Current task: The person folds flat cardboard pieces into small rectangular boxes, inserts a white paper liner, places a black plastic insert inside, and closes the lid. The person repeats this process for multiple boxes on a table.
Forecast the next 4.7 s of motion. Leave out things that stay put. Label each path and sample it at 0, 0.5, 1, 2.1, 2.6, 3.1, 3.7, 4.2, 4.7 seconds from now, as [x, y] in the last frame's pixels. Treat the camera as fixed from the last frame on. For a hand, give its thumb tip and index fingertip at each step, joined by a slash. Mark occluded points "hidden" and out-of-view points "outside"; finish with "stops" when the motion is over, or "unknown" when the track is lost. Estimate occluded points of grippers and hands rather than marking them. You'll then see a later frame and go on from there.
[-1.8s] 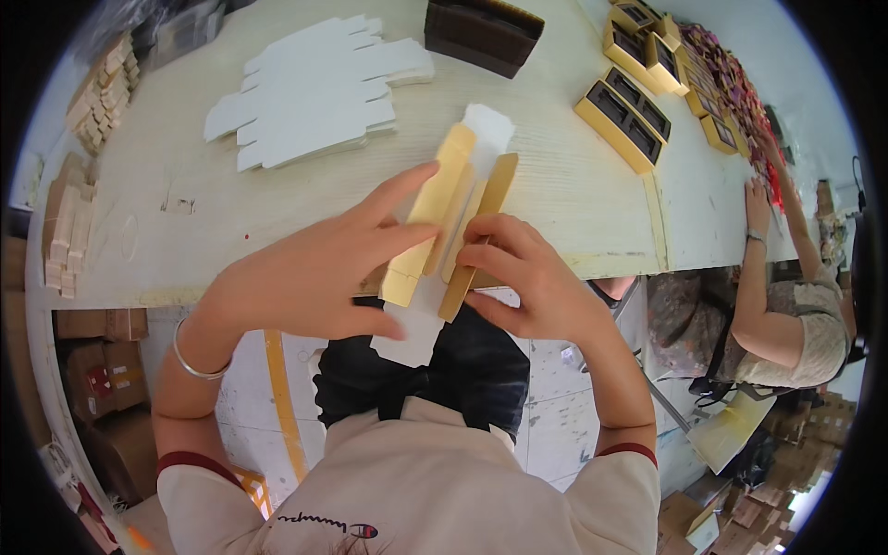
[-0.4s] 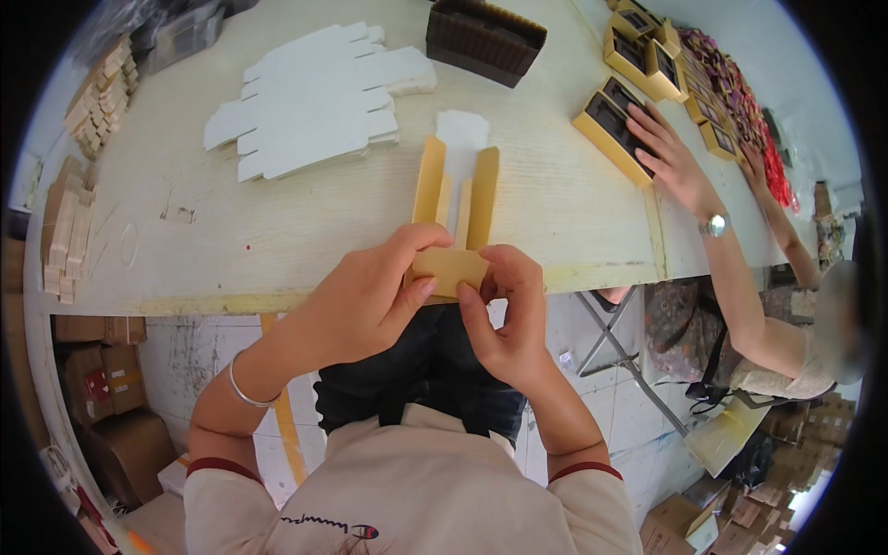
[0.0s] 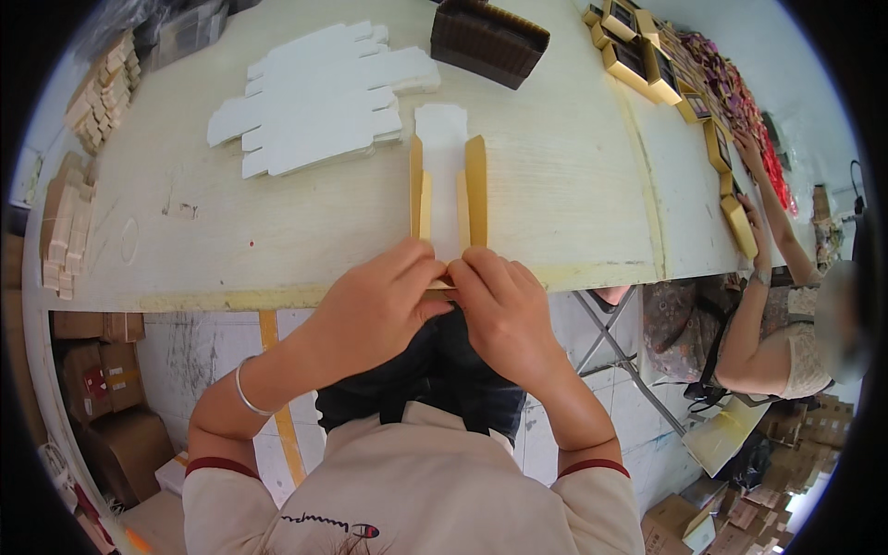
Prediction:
gold and white cardboard box: [445, 208] [461, 238] [452, 252] [434, 237] [432, 225] [438, 232] [440, 255] [425, 252] [434, 246]
left hand: [438, 294]/[436, 281] [413, 277]/[397, 278] [398, 260]/[423, 242] [437, 308]/[438, 301] [435, 291]/[437, 251] [429, 311]/[426, 302] [390, 295]/[423, 258] [368, 282]/[387, 223] [403, 286]/[405, 206]
right hand: [457, 291]/[452, 270] [479, 276]/[482, 260] [504, 299]/[474, 270] [499, 321]/[466, 288] [449, 295]/[458, 267] [457, 315]/[449, 293] [495, 277]/[474, 192] [486, 300]/[463, 252] [545, 72]/[544, 44]

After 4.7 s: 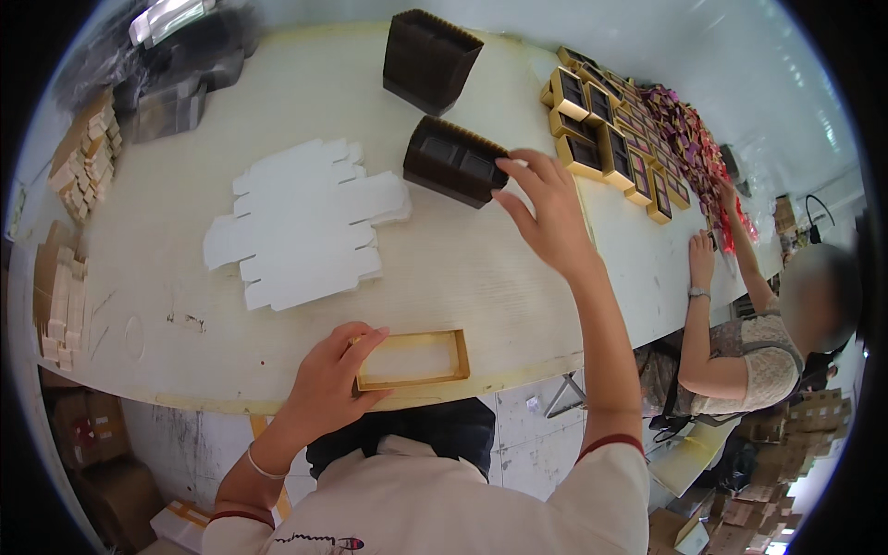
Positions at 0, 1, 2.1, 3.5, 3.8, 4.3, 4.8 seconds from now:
gold and white cardboard box: [411, 359] [412, 377] [414, 371] [429, 362] [424, 364] [431, 369] [531, 258]
black plastic insert tray: [458, 155] [416, 360] [414, 361] [430, 354] [426, 355] [432, 356] [533, 248]
left hand: [388, 389]/[386, 332] [396, 386]/[393, 324] [398, 394]/[400, 317] [414, 356]/[436, 311] [417, 355]/[435, 311] [418, 378]/[433, 334] [366, 346]/[362, 285]
right hand: [502, 196]/[503, 169] [452, 354]/[454, 310] [467, 390]/[452, 365] [430, 394]/[436, 344] [423, 388]/[428, 334] [435, 382]/[431, 352] [539, 287]/[543, 255]

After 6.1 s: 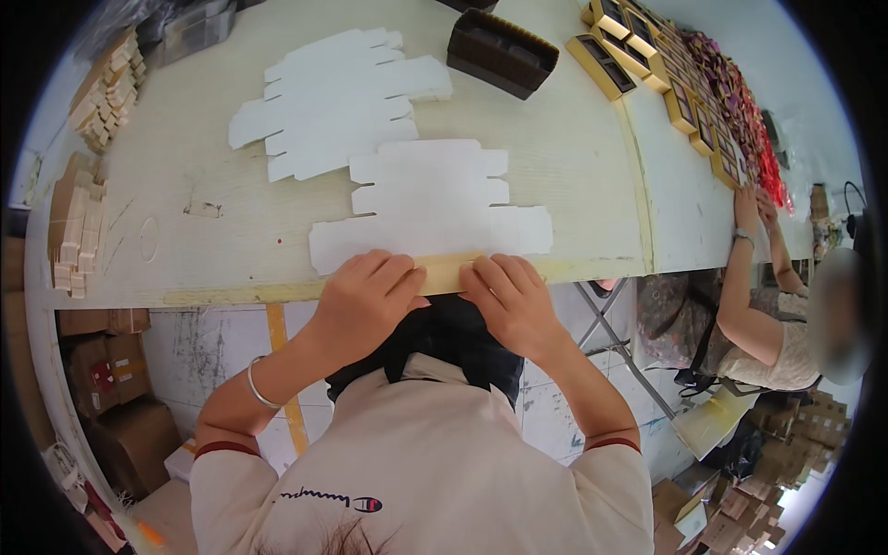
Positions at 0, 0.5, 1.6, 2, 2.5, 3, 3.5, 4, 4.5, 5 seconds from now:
gold and white cardboard box: [430, 222] [445, 254] [450, 224] [451, 231] [451, 232] [439, 218] [442, 210] [449, 216] [456, 218] [463, 217]
left hand: [422, 295]/[421, 280] [425, 284]/[416, 245] [424, 284]/[426, 264] [418, 271]/[423, 260] [404, 225]/[439, 186] [403, 274]/[428, 252] [440, 278]/[437, 256] [449, 274]/[440, 266] [441, 257]/[447, 245] [434, 280]/[436, 272]
right hand: [469, 292]/[471, 275] [463, 305]/[450, 275] [468, 288]/[472, 255] [480, 271]/[473, 256] [487, 259]/[482, 256] [446, 284]/[452, 273] [451, 281]/[451, 261] [469, 287]/[465, 271] [457, 285]/[459, 270] [469, 292]/[467, 276]

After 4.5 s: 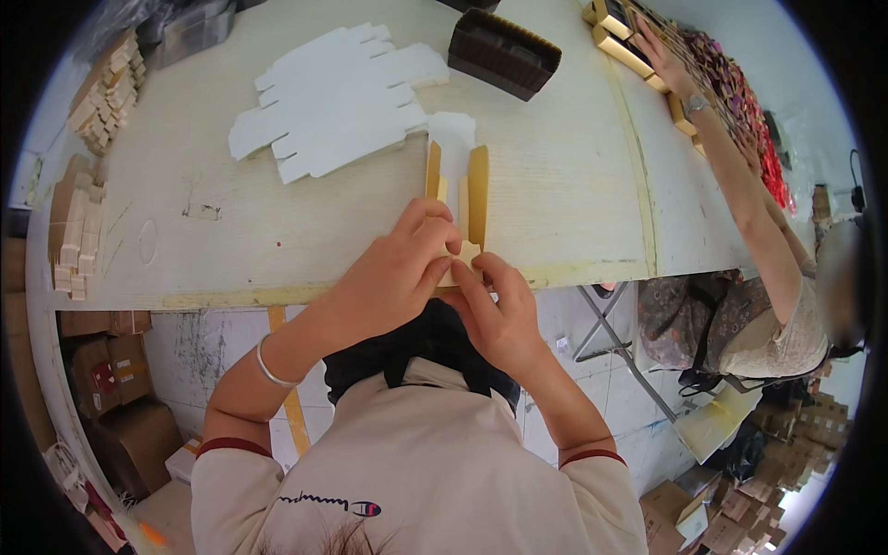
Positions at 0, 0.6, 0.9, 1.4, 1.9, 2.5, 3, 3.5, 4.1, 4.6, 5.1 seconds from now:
gold and white cardboard box: [455, 219] [463, 218] [459, 218] [481, 220] [479, 218] [462, 228] [461, 219] [476, 224] [482, 224] [478, 222] [469, 218]
left hand: [440, 259]/[446, 246] [433, 281]/[436, 273] [429, 286]/[430, 279] [442, 289]/[436, 266] [420, 266]/[439, 232] [446, 310]/[442, 270] [461, 285]/[457, 268] [478, 288]/[462, 281] [493, 287]/[474, 281] [482, 282]/[466, 276] [474, 285]/[460, 279]
right hand: [456, 287]/[458, 272] [469, 294]/[467, 277] [471, 289]/[463, 278] [445, 290]/[447, 278] [500, 265]/[498, 237] [497, 293]/[488, 274] [487, 275]/[489, 255] [503, 176]/[500, 179] [476, 180]/[497, 189] [492, 174]/[497, 174] [484, 167]/[476, 161]

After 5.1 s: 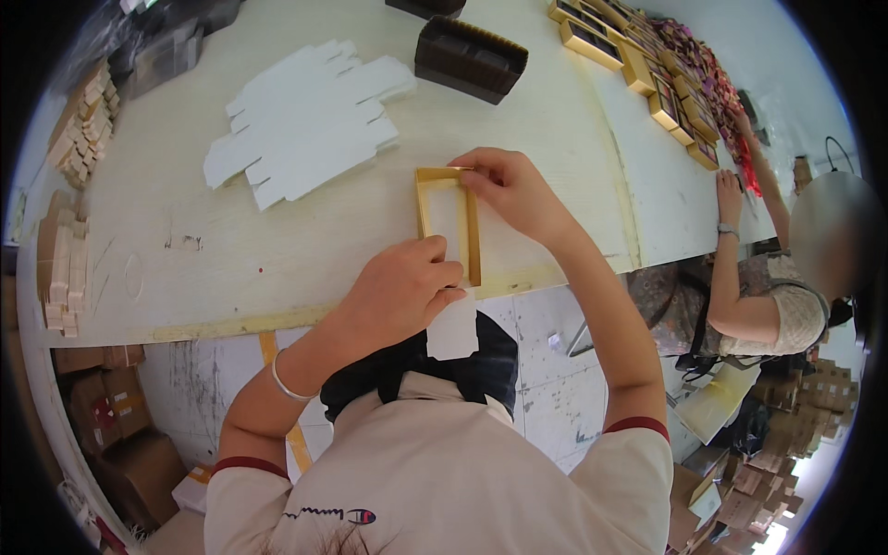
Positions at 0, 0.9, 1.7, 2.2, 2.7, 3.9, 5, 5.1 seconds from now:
gold and white cardboard box: [448, 229] [439, 219] [443, 222] [445, 225] [446, 226] [483, 234] [482, 248] [482, 253]
black plastic insert tray: [472, 51] [472, 51] [472, 51] [472, 51] [472, 51] [470, 33] [490, 237] [490, 242]
left hand: [458, 296]/[444, 291] [446, 285]/[442, 275] [434, 267]/[442, 251] [422, 284]/[431, 278] [440, 288]/[425, 284] [434, 277]/[438, 192] [445, 280]/[455, 201] [443, 280]/[458, 200]
right hand: [459, 176]/[451, 171] [479, 312]/[458, 289] [459, 287]/[451, 265] [468, 284]/[458, 280] [459, 288]/[460, 285] [489, 63]/[504, 61] [545, 255]/[539, 193] [541, 281]/[528, 233]

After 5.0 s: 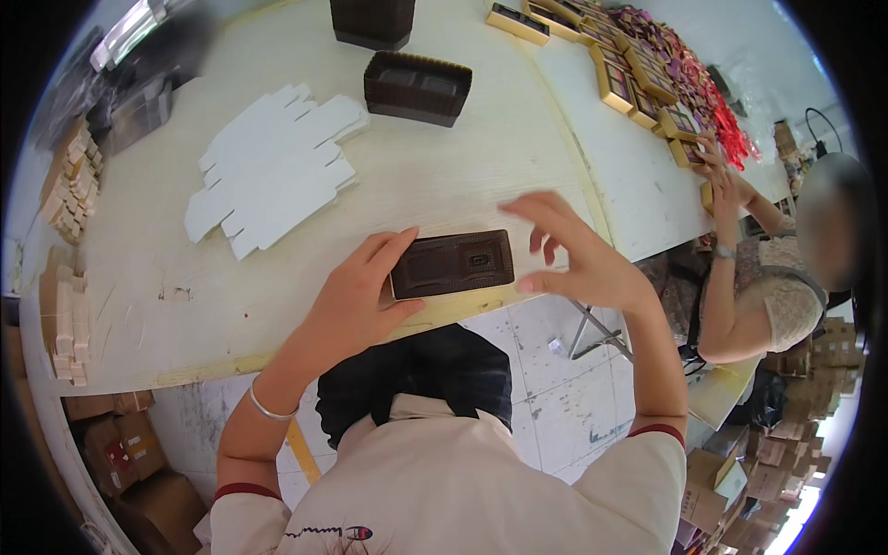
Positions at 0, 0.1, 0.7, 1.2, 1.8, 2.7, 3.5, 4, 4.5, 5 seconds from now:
gold and white cardboard box: [451, 272] [452, 277] [434, 273] [435, 270] [433, 268] [437, 269] [437, 278] [574, 67] stops
black plastic insert tray: [452, 262] [453, 268] [436, 265] [436, 263] [436, 259] [436, 262] [437, 270] [576, 62] stops
flat white cardboard box blank: [275, 168] [275, 168] [275, 168] [275, 168] [275, 168] [275, 168] [275, 168] [277, 160] [275, 195] [401, 274]
left hand: [418, 307]/[418, 231] [416, 308]/[420, 230] [463, 330]/[437, 233] [469, 311]/[447, 235] [420, 300]/[428, 233] [402, 299]/[391, 222] [386, 301]/[393, 234] [299, 240]/[281, 195] [239, 222]/[242, 202] [403, 324]/[401, 310]
right hand: [510, 273]/[497, 213] [510, 298]/[491, 253] [484, 308]/[463, 278] [480, 317]/[466, 279] [459, 326]/[459, 274] [471, 305]/[457, 263] [456, 309]/[443, 249] [549, 162]/[575, 101] [494, 233]/[503, 190] [454, 313]/[448, 296]

